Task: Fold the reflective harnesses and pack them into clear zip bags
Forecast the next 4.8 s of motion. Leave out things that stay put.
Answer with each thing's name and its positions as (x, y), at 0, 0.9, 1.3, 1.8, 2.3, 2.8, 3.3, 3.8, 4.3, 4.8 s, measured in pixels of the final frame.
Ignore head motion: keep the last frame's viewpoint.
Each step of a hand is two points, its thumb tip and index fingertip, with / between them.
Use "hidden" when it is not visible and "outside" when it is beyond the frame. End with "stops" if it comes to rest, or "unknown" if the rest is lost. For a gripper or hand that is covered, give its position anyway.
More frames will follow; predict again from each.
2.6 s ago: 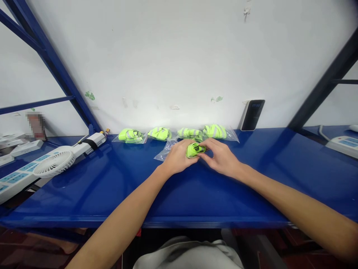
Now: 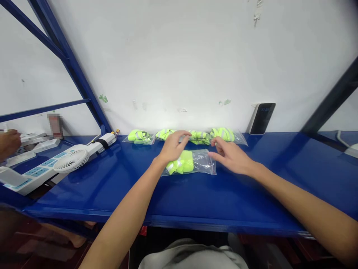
neon yellow reflective harness in a clear zip bag: (185, 162) (192, 164) (211, 171) (211, 172) (211, 173) (211, 175) (213, 177) (215, 180) stops
left hand: (188, 136)/(192, 137) (189, 139)/(191, 149) (195, 147)/(195, 151) (197, 160)/(198, 155) (194, 150)/(191, 152) (201, 153)/(197, 154) (206, 153)/(203, 156) (207, 154)/(205, 156) (207, 154)/(206, 156) (207, 148)/(203, 152)
right hand: (209, 153)/(212, 150) (209, 144)/(211, 150) (210, 146)/(211, 148) (208, 158)/(207, 156) (208, 150)/(210, 155) (209, 154)/(207, 156) (209, 154)/(207, 155) (208, 154)/(208, 157) (208, 154)/(208, 157) (210, 151)/(212, 154)

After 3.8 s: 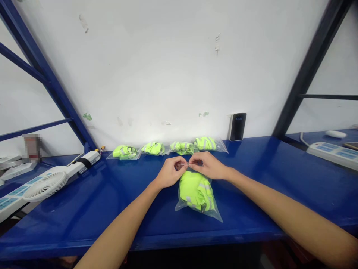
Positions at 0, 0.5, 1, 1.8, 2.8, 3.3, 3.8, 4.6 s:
neon yellow reflective harness in a clear zip bag: (196, 191) (197, 191) (197, 191) (186, 178) (188, 176) (187, 178) (188, 179) (190, 153)
left hand: (188, 165)/(188, 167) (189, 166)/(188, 167) (187, 160)/(185, 164) (173, 151)/(172, 155) (176, 157)/(181, 156) (177, 159)/(179, 155) (180, 162)/(182, 155) (193, 166)/(192, 178)
right hand: (189, 166)/(190, 168) (189, 166)/(190, 168) (190, 163)/(193, 165) (196, 152)/(199, 155) (197, 159)/(200, 162) (195, 162)/(198, 162) (192, 160)/(190, 163) (199, 148)/(200, 153)

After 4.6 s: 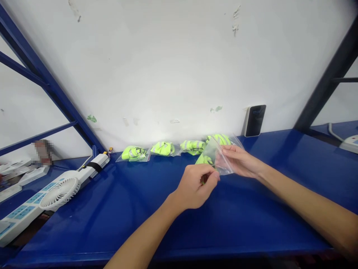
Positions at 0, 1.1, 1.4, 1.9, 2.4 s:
neon yellow reflective harness in a clear zip bag: (210, 157) (196, 166) (196, 165) stops
left hand: (218, 173)/(216, 187) (210, 172)/(206, 179) (211, 174)/(207, 179) (205, 169)/(205, 179) (204, 168)/(202, 177)
right hand: (220, 150)/(220, 155) (208, 173)/(211, 180) (208, 165)/(210, 177) (208, 170)/(211, 179) (205, 170)/(209, 180)

